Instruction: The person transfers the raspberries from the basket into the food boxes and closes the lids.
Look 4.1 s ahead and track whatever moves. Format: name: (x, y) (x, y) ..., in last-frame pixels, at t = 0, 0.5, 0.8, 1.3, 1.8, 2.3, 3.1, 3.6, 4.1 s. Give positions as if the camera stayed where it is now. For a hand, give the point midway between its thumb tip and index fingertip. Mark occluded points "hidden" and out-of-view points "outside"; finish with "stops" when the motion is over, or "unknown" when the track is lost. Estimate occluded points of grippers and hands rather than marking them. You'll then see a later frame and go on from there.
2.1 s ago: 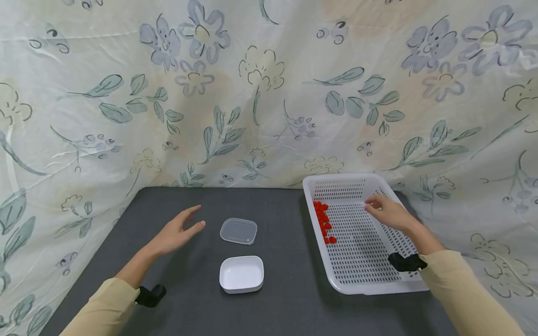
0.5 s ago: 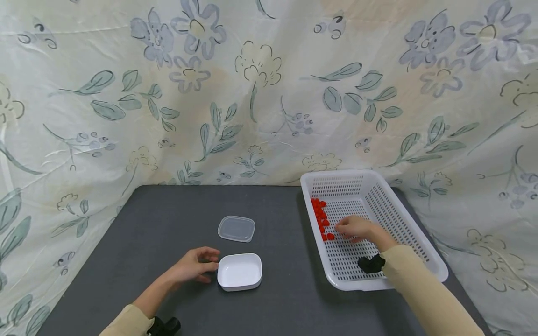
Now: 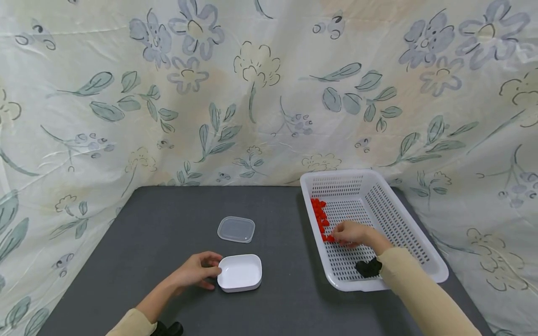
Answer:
red raspberry: (330, 239) (329, 246) (328, 247) (326, 245) (326, 241) (330, 228) (305, 222) (276, 235) (253, 251)
right hand: (335, 239) (332, 246) (330, 247) (326, 243) (327, 238) (330, 225) (304, 220) (275, 234) (250, 250)

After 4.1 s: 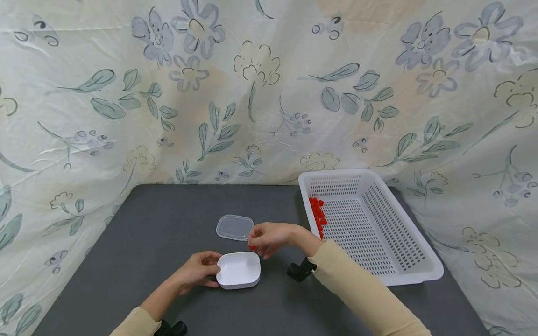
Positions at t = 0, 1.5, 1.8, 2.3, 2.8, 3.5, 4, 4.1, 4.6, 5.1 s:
red raspberry: (252, 247) (226, 278) stops
right hand: (250, 246) (229, 273) (229, 267) (241, 239) (275, 209) (318, 199) (327, 215) (328, 218) (330, 231) (325, 235)

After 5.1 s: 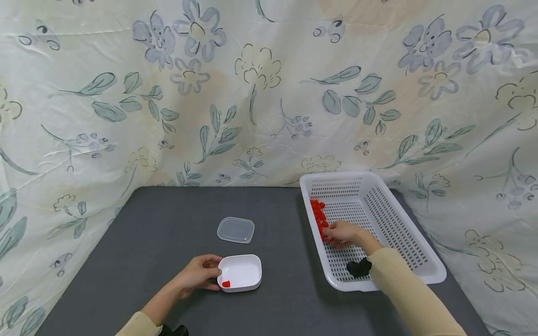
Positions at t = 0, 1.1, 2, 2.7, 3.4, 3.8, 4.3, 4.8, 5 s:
red raspberry: (324, 238) (324, 238) (327, 216) (301, 209) (264, 236) (247, 254) (237, 268) (234, 273) (235, 274)
right hand: (327, 238) (323, 236) (327, 213) (300, 208) (262, 235) (243, 254) (235, 268) stops

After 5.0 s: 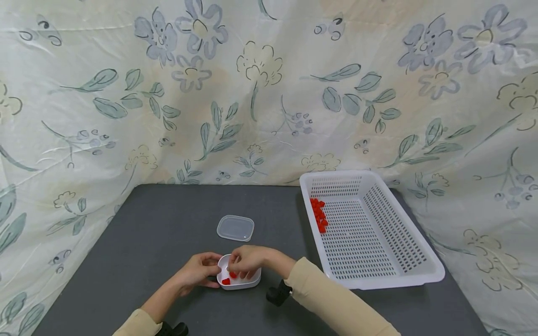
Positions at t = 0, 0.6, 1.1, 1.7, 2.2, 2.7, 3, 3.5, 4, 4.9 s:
red raspberry: (233, 274) (247, 273) stops
right hand: (231, 270) (244, 239) (276, 208) (317, 195) (329, 211) (330, 224) (331, 225) (327, 230) stops

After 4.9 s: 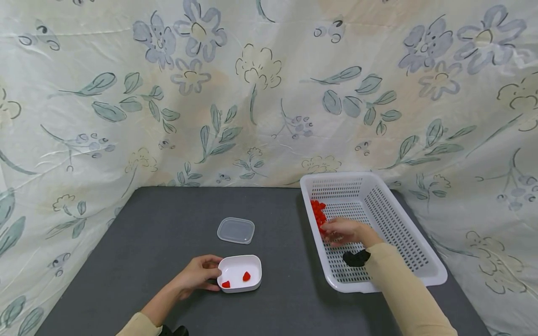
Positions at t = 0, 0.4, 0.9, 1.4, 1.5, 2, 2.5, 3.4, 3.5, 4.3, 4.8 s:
red raspberry: (323, 231) (328, 222) (325, 211) (306, 207) (300, 208) (280, 219) (260, 236) (240, 266) (239, 270) (243, 280) (243, 280)
right hand: (324, 231) (328, 220) (325, 209) (306, 206) (300, 207) (280, 219) (259, 236) (239, 266) (238, 269) (239, 270) (268, 224)

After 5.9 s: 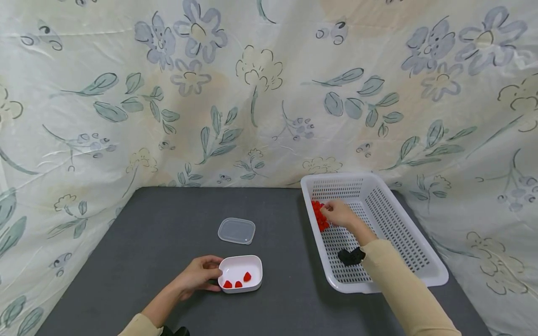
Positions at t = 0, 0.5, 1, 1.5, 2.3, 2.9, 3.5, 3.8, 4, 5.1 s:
red raspberry: (322, 229) (322, 229) (322, 229) (321, 235) (320, 233) (320, 215) (305, 211) (287, 216) (275, 222) (238, 264)
right hand: (325, 212) (330, 234) (327, 234) (323, 232) (319, 229) (321, 210) (306, 207) (288, 213) (277, 219) (236, 260)

